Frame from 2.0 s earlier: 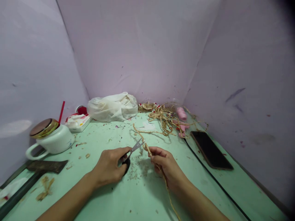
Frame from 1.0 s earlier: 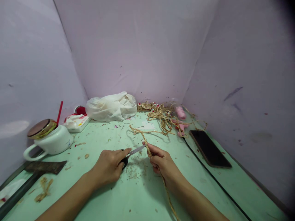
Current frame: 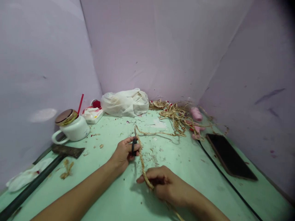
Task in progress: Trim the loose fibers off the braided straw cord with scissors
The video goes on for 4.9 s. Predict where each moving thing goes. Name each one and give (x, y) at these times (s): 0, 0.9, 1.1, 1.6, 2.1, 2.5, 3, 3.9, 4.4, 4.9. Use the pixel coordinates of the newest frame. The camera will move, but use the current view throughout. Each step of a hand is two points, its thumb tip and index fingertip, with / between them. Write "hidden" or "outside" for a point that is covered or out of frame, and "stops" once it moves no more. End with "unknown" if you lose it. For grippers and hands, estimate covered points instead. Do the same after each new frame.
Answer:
black-handled scissors: (135, 139) (132, 134) (134, 135) (132, 135) (128, 132) (131, 136) (147, 153) (146, 156) (133, 140) (134, 140)
braided straw cord: (144, 172) (145, 162) (146, 159) (144, 165) (145, 168) (159, 156) (162, 159) (162, 160) (154, 167) (148, 165)
left hand: (141, 145)/(138, 140) (139, 140)/(134, 132) (141, 142)/(135, 133) (138, 141)/(135, 133) (136, 137)/(131, 130) (136, 142)/(134, 134) (137, 161)/(146, 147) (136, 164)/(150, 155) (140, 142)/(138, 139) (143, 147)/(138, 137)
right hand: (159, 196)/(139, 188) (152, 167)/(147, 163) (146, 166)/(143, 160) (145, 168)/(140, 167) (146, 172)/(141, 175) (156, 156)/(158, 157) (158, 157)/(157, 153) (157, 162)/(156, 158) (155, 178)/(156, 171) (149, 167)/(148, 166)

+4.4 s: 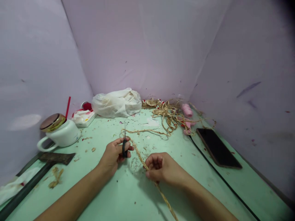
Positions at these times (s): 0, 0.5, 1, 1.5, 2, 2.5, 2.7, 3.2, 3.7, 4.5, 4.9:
black-handled scissors: (124, 141) (126, 141) (129, 141) (139, 153) (139, 154) (139, 155) (139, 155) (128, 141) (139, 153) (135, 150) (135, 150)
braided straw cord: (146, 166) (140, 164) (143, 163) (151, 155) (151, 157) (152, 157) (151, 157) (151, 153) stops
left hand: (131, 142)/(130, 140) (134, 147)/(129, 138) (136, 146)/(132, 139) (131, 164)/(140, 148) (132, 166)/(141, 151) (129, 165)/(141, 151) (129, 164)/(142, 153) (133, 150)/(133, 140) (131, 163)/(140, 148) (130, 159)/(139, 152) (127, 159)/(136, 146)
right hand: (146, 177)/(148, 170) (139, 167)/(140, 166) (142, 165)/(144, 166) (150, 154)/(149, 150) (149, 156)/(148, 153) (148, 154)/(148, 154) (149, 154)/(148, 153) (149, 153)/(148, 150) (151, 151)/(148, 149) (151, 150)/(148, 147) (152, 154)/(149, 152)

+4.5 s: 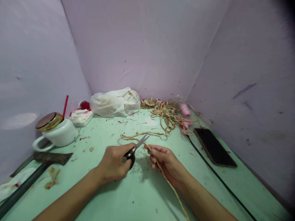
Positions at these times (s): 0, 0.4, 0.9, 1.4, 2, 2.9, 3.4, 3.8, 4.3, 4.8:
black-handled scissors: (134, 149) (134, 150) (133, 149) (133, 150) (132, 148) (131, 148) (123, 141) (122, 140) (124, 140) (128, 141)
braided straw cord: (152, 152) (152, 153) (152, 153) (152, 152) (152, 149) (153, 147) (143, 161) (139, 165) (139, 161) (148, 149)
left hand: (129, 158)/(138, 151) (126, 159)/(134, 145) (126, 158)/(135, 145) (125, 159)/(134, 146) (123, 156)/(133, 145) (122, 155)/(133, 147) (130, 143)/(128, 139) (130, 145)/(126, 136) (132, 144)/(127, 136) (133, 147)/(132, 140)
right hand: (150, 150)/(147, 147) (151, 153)/(147, 151) (151, 153)/(146, 149) (151, 151)/(148, 147) (151, 150)/(148, 145) (152, 148)/(149, 144) (143, 165)/(143, 162) (139, 166)/(137, 164) (139, 165)/(138, 168) (147, 151)/(146, 152)

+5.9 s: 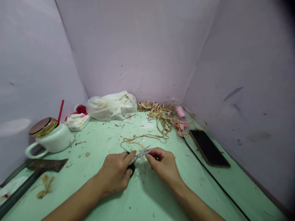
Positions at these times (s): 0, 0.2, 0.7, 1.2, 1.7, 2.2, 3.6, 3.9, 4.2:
black-handled scissors: (136, 157) (136, 157) (137, 157) (135, 158) (131, 151) (134, 155) (116, 139) (110, 137) (112, 137)
left hand: (128, 169)/(136, 152) (127, 168)/(136, 152) (128, 170)/(136, 152) (124, 169)/(136, 153) (126, 160)/(133, 147) (125, 166)/(133, 149) (114, 147)/(116, 139) (108, 143)/(107, 136) (116, 141)/(114, 137)
right hand: (147, 155)/(144, 155) (147, 154)/(145, 155) (145, 155)/(142, 154) (146, 157)/(143, 158) (147, 155)/(144, 151) (147, 152)/(144, 152) (149, 150)/(147, 148) (149, 150)/(147, 148) (148, 151)/(145, 149)

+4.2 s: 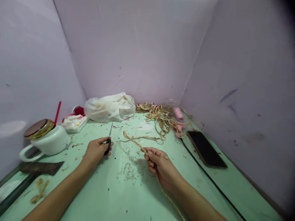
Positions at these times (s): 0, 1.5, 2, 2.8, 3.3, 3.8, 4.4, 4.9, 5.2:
black-handled scissors: (110, 139) (117, 143) (117, 143) (118, 144) (117, 141) (112, 144) (113, 124) (114, 108) (121, 142)
braided straw cord: (146, 152) (134, 147) (134, 147) (134, 147) (134, 147) (129, 161) (126, 156) (140, 152) (139, 150)
clear plastic tub of beads: hidden (154, 146) (156, 152) (172, 105) (170, 107) (167, 110) stops
left hand: (114, 142)/(112, 139) (121, 145)/(119, 144) (122, 145)/(119, 144) (121, 145)/(118, 144) (120, 145)/(119, 143) (119, 145)/(116, 142) unknown
right hand: (146, 152)/(143, 150) (164, 142)/(157, 147) (169, 149)/(160, 156) (177, 101)/(175, 103) (158, 116)/(155, 115) (129, 161)/(133, 167) (131, 174)/(134, 178) (135, 156)/(136, 159) (135, 154)/(137, 158)

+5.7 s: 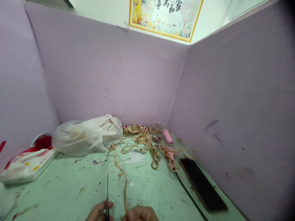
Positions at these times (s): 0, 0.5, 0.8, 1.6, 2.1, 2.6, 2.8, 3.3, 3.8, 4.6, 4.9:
black-handled scissors: (107, 199) (112, 197) (112, 204) (96, 216) (91, 216) (103, 220) (101, 218) (119, 220) (118, 219) (119, 220) (111, 210)
braided straw cord: (128, 209) (128, 198) (133, 220) outside outside outside outside outside outside outside outside

